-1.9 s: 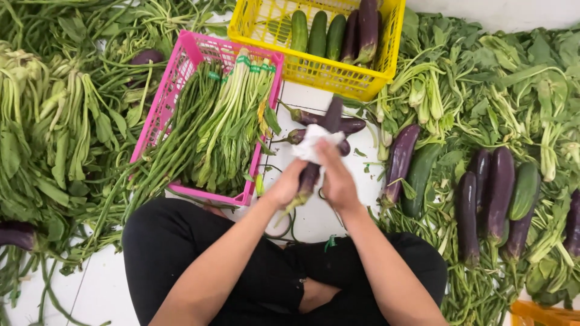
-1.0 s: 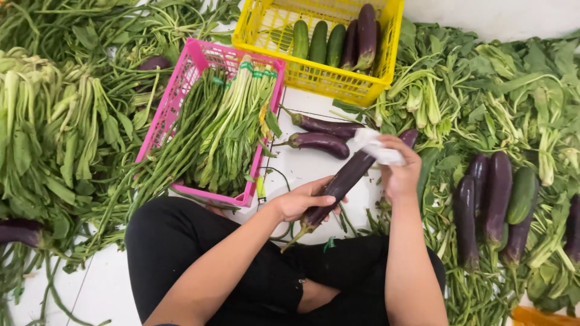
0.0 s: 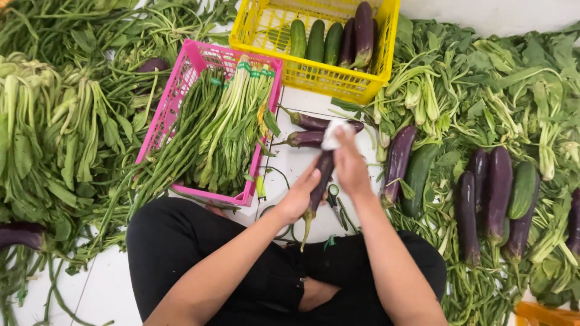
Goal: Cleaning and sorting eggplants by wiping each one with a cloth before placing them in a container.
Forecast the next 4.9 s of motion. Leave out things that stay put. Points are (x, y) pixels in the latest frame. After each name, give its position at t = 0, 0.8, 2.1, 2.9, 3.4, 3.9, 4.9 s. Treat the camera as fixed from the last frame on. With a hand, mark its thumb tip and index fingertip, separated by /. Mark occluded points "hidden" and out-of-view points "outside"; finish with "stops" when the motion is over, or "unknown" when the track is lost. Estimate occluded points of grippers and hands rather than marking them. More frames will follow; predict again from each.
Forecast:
long dark purple eggplant: (324, 172) (330, 176) (337, 179) (306, 162) (312, 173) (317, 179) (335, 180)
white cloth: (335, 134) (351, 134) (359, 140) (312, 152) (327, 142) (327, 139) (351, 128)
left hand: (316, 171)/(318, 157) (332, 180)/(329, 153) (336, 185)/(332, 166) (296, 155)/(308, 160) (308, 158)/(323, 164) (321, 165)/(322, 155) (329, 174)/(334, 163)
right hand: (339, 149)/(334, 129) (352, 156)/(349, 136) (377, 146)/(362, 147) (313, 176)/(310, 152) (326, 166)/(326, 142) (325, 159)/(327, 133) (361, 141)/(356, 124)

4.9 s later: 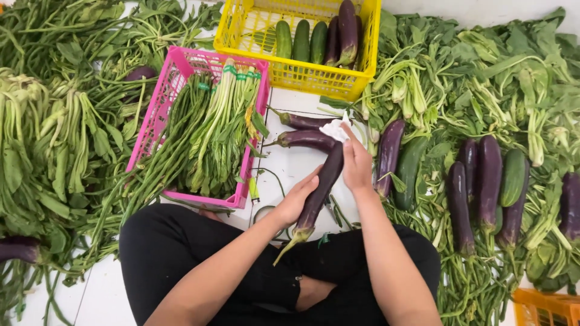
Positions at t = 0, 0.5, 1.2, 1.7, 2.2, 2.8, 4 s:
long dark purple eggplant: (324, 181) (312, 177) (321, 186) (301, 174) (310, 179) (296, 176) (307, 183)
white cloth: (337, 129) (328, 140) (330, 148) (312, 148) (326, 153) (297, 168) (314, 155)
left hand: (318, 176)/(324, 165) (305, 164)/(310, 154) (313, 175)/(326, 189) (294, 162)/(305, 172) (307, 167)/(315, 165) (296, 175)/(302, 169) (296, 162)/(302, 150)
right hand: (348, 141)/(343, 125) (336, 163)/(335, 146) (352, 140)/(334, 143) (314, 166)/(307, 151) (326, 168)/(329, 156) (297, 189)/(291, 170) (315, 172)/(317, 150)

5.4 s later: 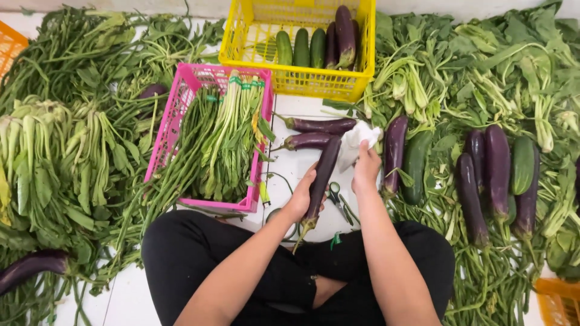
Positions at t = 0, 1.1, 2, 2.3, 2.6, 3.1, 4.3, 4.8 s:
long dark purple eggplant: (323, 177) (310, 181) (325, 174) (326, 176) (322, 179) (325, 185) (325, 171) (311, 167)
white cloth: (357, 142) (318, 144) (323, 143) (343, 132) (331, 138) (329, 144) (327, 135) (314, 139)
left hand: (314, 173)/(320, 160) (307, 168)/(310, 156) (313, 168)/(331, 180) (316, 172)/(332, 175) (309, 164)/(330, 175) (318, 168)/(333, 185) (324, 176)/(321, 160) (304, 156)/(300, 139)
right hand: (366, 140)/(363, 142) (319, 159)/(320, 136) (350, 146)/(333, 143) (349, 138)/(348, 136) (334, 154)/(322, 143) (331, 161)/(329, 142) (352, 142)/(340, 139) (317, 160)/(322, 136)

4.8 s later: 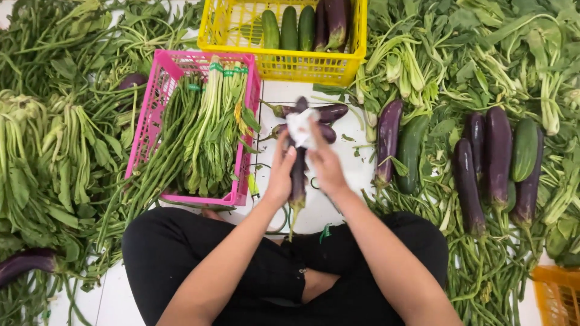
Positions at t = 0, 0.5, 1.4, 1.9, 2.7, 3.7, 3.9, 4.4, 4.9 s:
long dark purple eggplant: (299, 156) (314, 168) (305, 163) (312, 172) (294, 142) (311, 165) (326, 160) (297, 147) (304, 144)
white cloth: (302, 127) (327, 114) (314, 121) (320, 119) (292, 157) (326, 139) (348, 126) (338, 171) (340, 187)
left hand: (291, 145)/(287, 127) (309, 159)/(312, 147) (293, 147)/(309, 156) (308, 159)/(312, 149) (291, 154)/(279, 131) (318, 178)/(300, 147) (324, 180)/(305, 146) (290, 153)/(289, 143) (302, 164)/(287, 136)
right hand: (305, 148)/(310, 123) (326, 133)/(333, 109) (316, 147)/(309, 125) (321, 144)/(321, 121) (292, 188)/(284, 164) (311, 159)/(307, 148) (351, 131)/(349, 138) (348, 154)/(351, 150) (317, 162)/(316, 154)

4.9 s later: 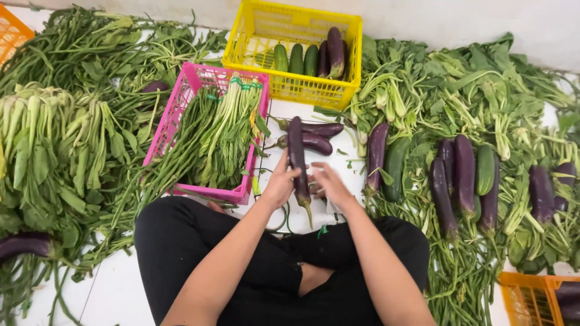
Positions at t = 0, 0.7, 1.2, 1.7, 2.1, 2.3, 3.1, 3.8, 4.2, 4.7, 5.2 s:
long dark purple eggplant: (297, 159) (328, 120) (345, 43) (346, 61) (348, 50) (351, 65) stops
left hand: (300, 171)/(287, 146) (298, 185)/(302, 169) (302, 203)/(307, 180) (297, 206)/(301, 190) (299, 205)/(302, 190) (300, 203)/(303, 189) (295, 192)/(301, 187) (293, 186)/(300, 183) (306, 155)/(313, 143) (307, 154)/(314, 139) (309, 146)/(310, 139)
right hand: (314, 169)/(312, 164) (318, 142)/(335, 134) (347, 69)/(354, 50) (344, 78)/(353, 74) (348, 69)/(354, 65) (355, 75)/(354, 66) (340, 189)/(338, 181) (343, 191)/(341, 184) (339, 192)/(348, 182) (338, 189)/(348, 179) (337, 187)/(342, 189)

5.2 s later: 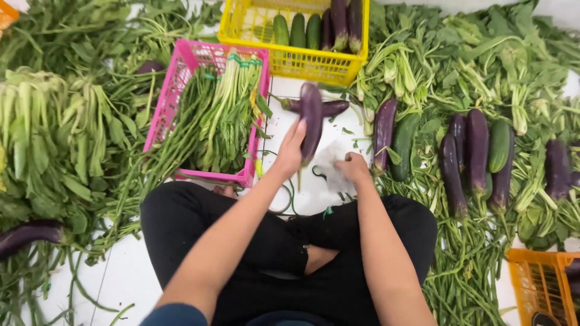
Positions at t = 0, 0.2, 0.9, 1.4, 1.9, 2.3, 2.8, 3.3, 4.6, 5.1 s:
white cloth: (334, 168) (344, 159) (341, 144) (312, 142) (310, 118) (321, 98) (310, 108) (293, 130) (357, 108) (326, 117)
short curved purple eggplant: (311, 120) (296, 152) (316, 163) (309, 148) (309, 147) (311, 139) (307, 145) (296, 135) (332, 152) (319, 152)
left hand: (307, 122)/(307, 115) (288, 154)/(301, 158) (315, 159)/(309, 150) (309, 145)/(306, 136) (305, 143)/(306, 136) (309, 139)/(308, 130) (305, 140)/(304, 130) (285, 146)/(298, 144) (322, 153)/(325, 152) (314, 151)/(322, 146)
right hand: (338, 164)/(344, 166) (351, 152)/(358, 144) (347, 144)/(342, 141) (316, 157)/(320, 136) (313, 141)/(312, 124) (318, 128)/(326, 106) (310, 135)/(314, 114) (297, 167)/(294, 136) (384, 117)/(360, 104) (338, 126)/(328, 119)

